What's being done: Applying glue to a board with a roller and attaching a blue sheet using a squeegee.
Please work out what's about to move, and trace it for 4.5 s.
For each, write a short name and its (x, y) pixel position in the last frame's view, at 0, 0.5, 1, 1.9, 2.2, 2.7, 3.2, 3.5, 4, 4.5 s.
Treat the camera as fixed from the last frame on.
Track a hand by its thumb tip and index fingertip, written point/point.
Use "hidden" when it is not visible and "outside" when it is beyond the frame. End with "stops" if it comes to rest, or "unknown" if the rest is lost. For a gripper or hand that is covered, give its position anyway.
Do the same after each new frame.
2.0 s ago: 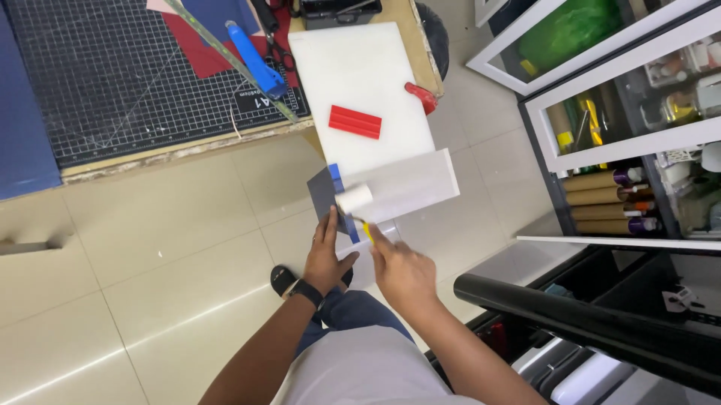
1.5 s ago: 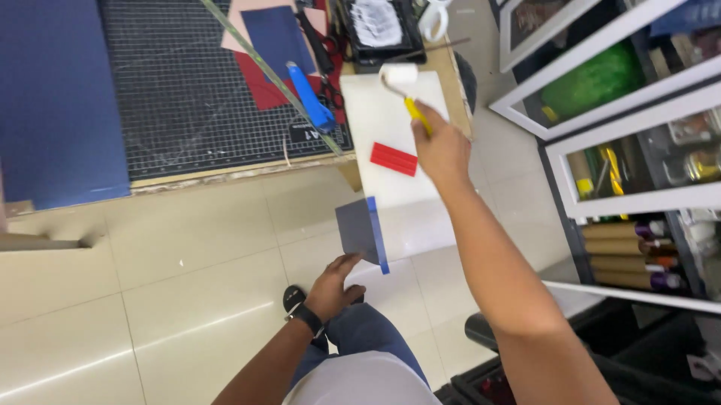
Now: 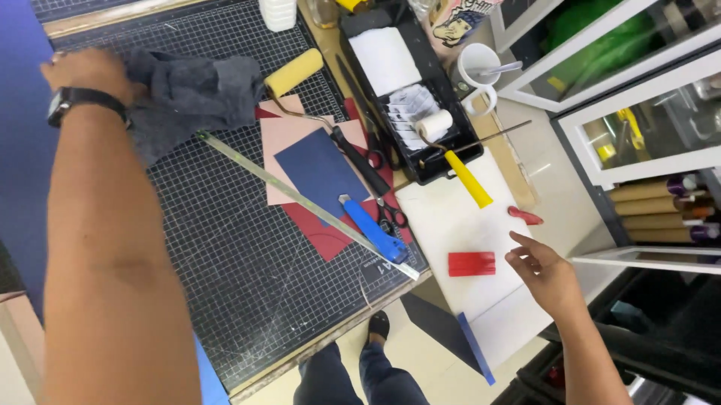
dark gray cloth: (191, 96) hidden hidden (425, 311) (417, 310) (413, 344) (412, 360) (420, 369) (435, 390) (347, 126)
right hand: (511, 257)/(512, 233) (586, 287)/(590, 270) (604, 372)/(597, 355) (509, 358)/(502, 338) (508, 357)/(500, 337) (508, 358)/(500, 338) (508, 356)/(500, 337) (507, 354)/(500, 335) outside (350, 226)/(385, 191)

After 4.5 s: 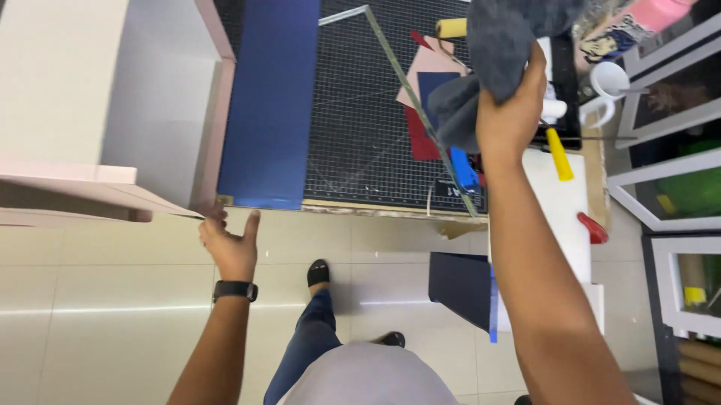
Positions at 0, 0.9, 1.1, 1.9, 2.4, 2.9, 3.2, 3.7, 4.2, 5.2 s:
dark gray cloth: (496, 56) (419, 91) stops
long blue sheet: (270, 101) (283, 94) (280, 97) (227, 176) (287, 285) outside outside outside (657, 366) (582, 306)
long blue sheet: hidden hidden hidden (331, 59) (337, 106) stops
left hand: (260, 216)/(228, 214) (263, 223)/(259, 228) (276, 217)/(255, 217) (215, 345)/(214, 352) (229, 347)/(274, 344) outside outside outside (608, 330)/(630, 323) (522, 274)/(528, 269)
right hand: (479, 86)/(532, 46) (296, 163)/(287, 140) (285, 173)/(283, 136) (309, 154)/(298, 122) (294, 345)/(307, 341) outside outside outside (654, 382)/(674, 391) (540, 323)/(552, 336)

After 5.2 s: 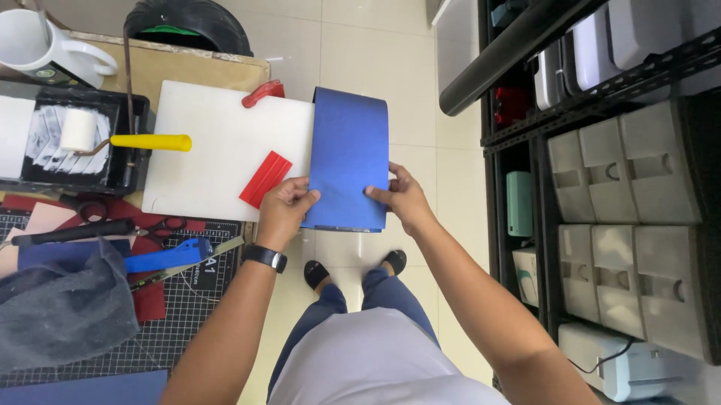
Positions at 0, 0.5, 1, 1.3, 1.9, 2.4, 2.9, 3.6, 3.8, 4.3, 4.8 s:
right hand: (366, 190)/(382, 165) (368, 202)/(376, 184) (374, 206)/(376, 207) stops

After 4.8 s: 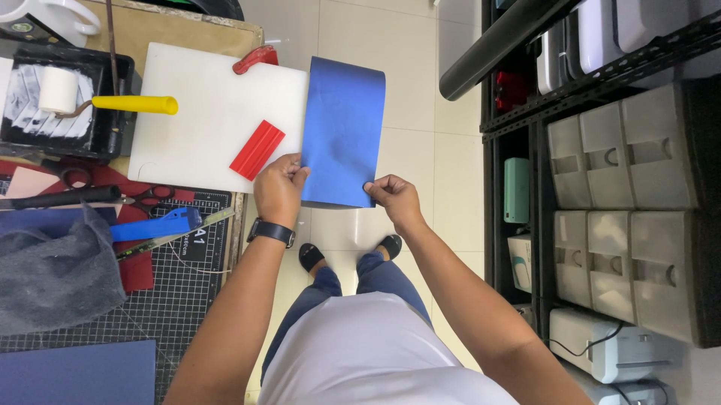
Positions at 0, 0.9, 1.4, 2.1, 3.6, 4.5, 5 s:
left hand: (305, 170)/(300, 158) (306, 170)/(300, 158) (306, 170)/(300, 157) (306, 171)/(299, 158) (360, 206)/(355, 202) (350, 172)/(351, 158) (371, 163)/(353, 128)
right hand: (366, 186)/(369, 188) (366, 185)/(369, 188) (366, 185)/(369, 188) (366, 186)/(369, 188) (366, 185)/(370, 187) (364, 185)/(371, 187) (368, 134)/(375, 136)

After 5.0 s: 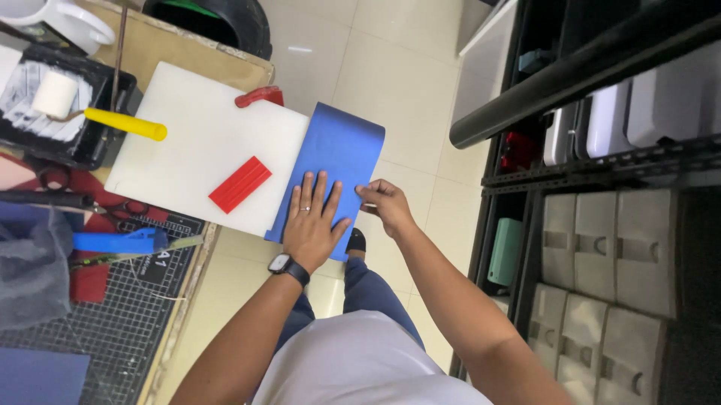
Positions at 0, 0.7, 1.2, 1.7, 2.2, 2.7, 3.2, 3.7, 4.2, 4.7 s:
long blue sheet: (333, 174) (331, 175) (329, 172) (328, 186) (332, 184) (328, 191) (327, 185) (328, 189) (329, 184) (334, 179)
red squeegee: (240, 185) (240, 185) (240, 185) (240, 185) (239, 184) (331, 248) (329, 245) (331, 152) (338, 132) (289, 230)
left hand: (351, 221)/(340, 185) (356, 222)/(343, 179) (358, 211)/(334, 173) (335, 229)/(287, 219) (298, 239)/(292, 243) (303, 259)/(288, 243) (312, 264)/(286, 241) stops
right hand: (356, 191)/(362, 194) (380, 132)/(383, 137) (366, 137)/(368, 118) (304, 162)/(293, 129) (251, 196)/(225, 170) (330, 235)/(319, 237) (326, 238)/(318, 239) (341, 165)/(328, 151) (341, 158)/(336, 134) (309, 226)/(295, 209)

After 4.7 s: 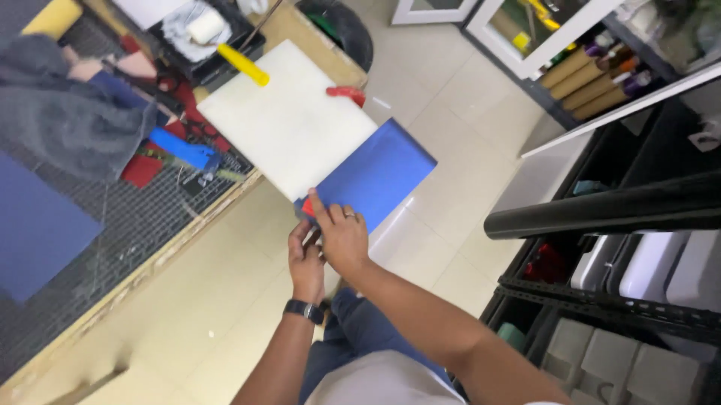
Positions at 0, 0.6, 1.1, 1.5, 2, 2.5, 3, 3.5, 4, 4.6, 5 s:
red squeegee: (312, 208) (364, 171) (326, 238) (329, 243) (313, 240) (374, 171) (344, 230) (331, 230) (402, 171) (388, 186) (367, 218)
left hand: (317, 249)/(306, 222) (315, 252)/(304, 221) (315, 254)/(306, 223) (315, 257)/(305, 224) (314, 254)/(307, 225) (312, 244)/(308, 226) (323, 226)/(308, 225) (315, 221)/(303, 224) (321, 224)/(303, 225) stops
right hand: (330, 213)/(326, 192) (368, 189)/(361, 172) (333, 230)/(324, 228) (335, 236)/(325, 235) (326, 235)/(308, 237) (372, 190)/(367, 175) (363, 230)/(353, 215) (351, 232)/(340, 220) (400, 194)/(397, 173) (387, 207)/(385, 187) (375, 223)/(372, 201)

